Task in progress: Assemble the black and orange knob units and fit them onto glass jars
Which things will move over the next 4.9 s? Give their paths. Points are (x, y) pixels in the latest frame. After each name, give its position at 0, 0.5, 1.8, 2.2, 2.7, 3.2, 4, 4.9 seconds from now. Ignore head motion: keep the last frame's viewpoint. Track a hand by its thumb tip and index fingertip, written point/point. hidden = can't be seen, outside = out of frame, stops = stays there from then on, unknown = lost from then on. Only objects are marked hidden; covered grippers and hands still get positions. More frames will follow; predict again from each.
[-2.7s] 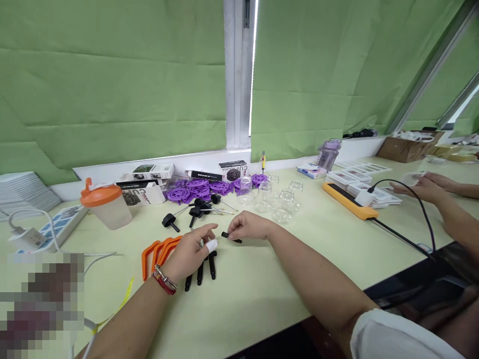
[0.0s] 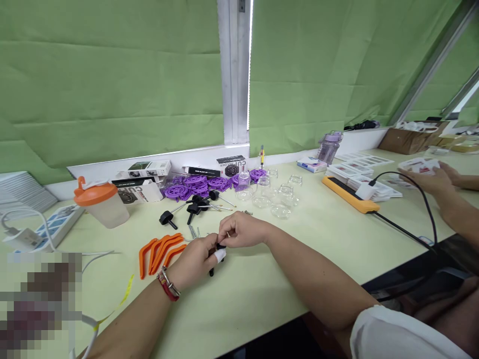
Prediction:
small metal spring: hidden hidden (244, 209) (226, 229) (228, 251) (228, 251) (226, 248) (217, 237)
small metal spring: hidden hidden (246, 209) (230, 225) (224, 234) (246, 208) (247, 213) (247, 213)
right hand: (225, 244)/(220, 247) (237, 206)/(231, 207) (250, 213)/(252, 216) (236, 228)/(238, 228) (231, 235)/(235, 234) (253, 210)/(252, 211) (227, 252)/(224, 244) (217, 240)/(216, 236)

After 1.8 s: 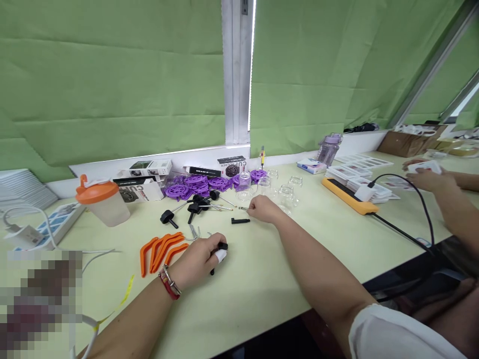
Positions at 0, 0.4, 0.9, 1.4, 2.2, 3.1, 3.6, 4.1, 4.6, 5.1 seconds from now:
black L-shaped plastic piece: (222, 247) (221, 244) (219, 243) (219, 245) (219, 245) (217, 243) (216, 245) (215, 247) (224, 258) (218, 259)
small metal spring: (245, 209) (227, 228) (229, 251) (229, 251) (226, 248) (218, 236) (217, 240) hidden hidden hidden
small metal spring: (247, 209) (231, 224) (225, 233) (247, 208) (247, 213) stops
left hand: (223, 252)/(225, 251) (224, 248)/(226, 252) (224, 247)/(226, 252) (223, 246)/(226, 251) (223, 250)/(223, 254) (225, 248)/(216, 254) (225, 250)/(216, 255) (225, 253)/(218, 255) (204, 234)/(206, 232) (210, 251)/(217, 253)
right hand: (251, 213)/(252, 216) (237, 228)/(239, 228) (232, 235)/(235, 234) (253, 211)/(252, 211) (228, 252)/(224, 244) (218, 239)/(217, 235) (217, 243)/(217, 240) (223, 250)/(217, 247) (228, 249)/(222, 248) (225, 251)/(220, 250)

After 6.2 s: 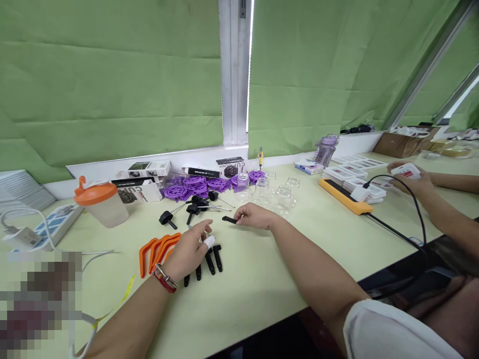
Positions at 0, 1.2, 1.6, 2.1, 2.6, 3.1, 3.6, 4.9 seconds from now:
black L-shaped plastic piece: (231, 220) (223, 248) stops
small metal spring: hidden hidden hidden hidden hidden hidden (244, 212) (224, 242)
left hand: (213, 239)/(215, 225) (225, 251)/(220, 258) (226, 251)/(221, 256) stops
right hand: (238, 225)/(235, 225) (241, 224)/(240, 225) (225, 240)/(224, 239) (224, 243)/(223, 242) (225, 244)/(223, 241) (234, 205)/(231, 207) (245, 216)/(241, 212) (228, 252)/(219, 242)

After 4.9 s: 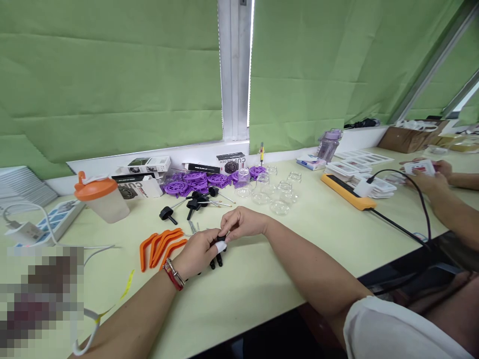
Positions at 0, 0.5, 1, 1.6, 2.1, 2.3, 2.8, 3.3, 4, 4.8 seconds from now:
black L-shaped plastic piece: hidden hidden (187, 269) (187, 269) (187, 269) (187, 269) (187, 269) (183, 272) (219, 241) (223, 219)
black L-shaped plastic piece: (221, 239) (221, 238) (233, 246) (237, 247) (229, 252) (251, 214) stops
left hand: (226, 242)/(222, 248) (224, 241)/(219, 246) (208, 232)/(212, 230) (210, 232)/(213, 233) (206, 232)/(211, 234) (200, 229)/(205, 231) (191, 222)/(194, 213) (187, 219)/(190, 210) (188, 222)/(191, 211) (190, 223)/(193, 213)
right hand: (228, 246)/(218, 237) (222, 240)/(220, 234) (227, 237)/(222, 239) (222, 243)/(229, 238) (214, 243)/(225, 238) (214, 238)/(226, 237) (208, 239)/(211, 235) (201, 300)/(181, 270) (231, 263)/(215, 240) (232, 236)/(220, 219)

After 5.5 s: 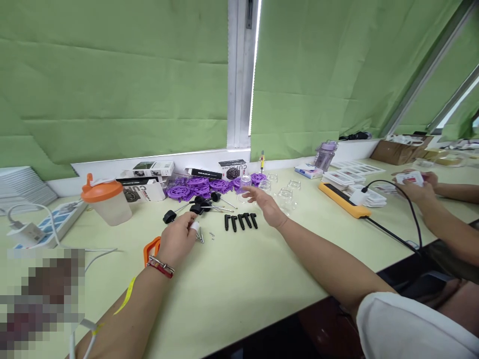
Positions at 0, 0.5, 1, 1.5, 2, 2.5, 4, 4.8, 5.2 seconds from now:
left hand: (193, 227)/(197, 217) (178, 218)/(178, 212) (183, 221)/(183, 214) (185, 222)/(186, 216) (186, 224)/(188, 216) (186, 224)/(188, 217) (182, 222)/(183, 215) (167, 218)/(165, 213) (163, 220)/(162, 213)

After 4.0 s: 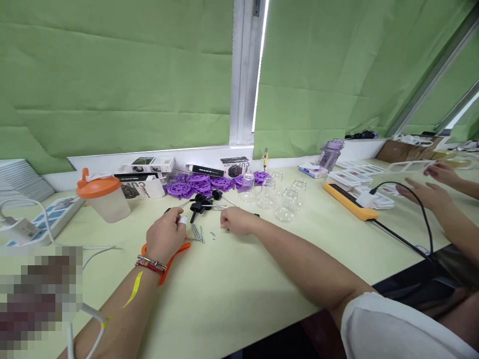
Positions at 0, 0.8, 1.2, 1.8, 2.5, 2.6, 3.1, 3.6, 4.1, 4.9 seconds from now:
black knob with metal rod: (168, 211) (168, 211) (168, 211) (168, 211) (163, 218) (160, 215) (140, 216) (142, 215) (178, 219) (193, 223)
orange angled handle: (174, 254) (174, 254) (174, 254) (174, 254) (174, 254) (174, 254) (168, 255) (175, 251) (232, 197) (230, 208)
left hand: (181, 220)/(183, 213) (166, 216)/(164, 210) (162, 218)/(161, 210) (154, 218)/(152, 213) (160, 216)/(156, 217) (160, 214)/(158, 217) (155, 205)/(149, 211) (158, 205)/(153, 210) (192, 218)/(189, 212) (205, 228)/(201, 216)
right hand: (224, 227)/(224, 226) (213, 243)/(213, 245) (219, 221)/(218, 222) (178, 224)/(181, 226) (173, 228)/(178, 226) (170, 227)/(174, 227) (154, 269)/(167, 260) (176, 281)/(172, 274) (240, 207)/(237, 203) (235, 219)/(233, 217)

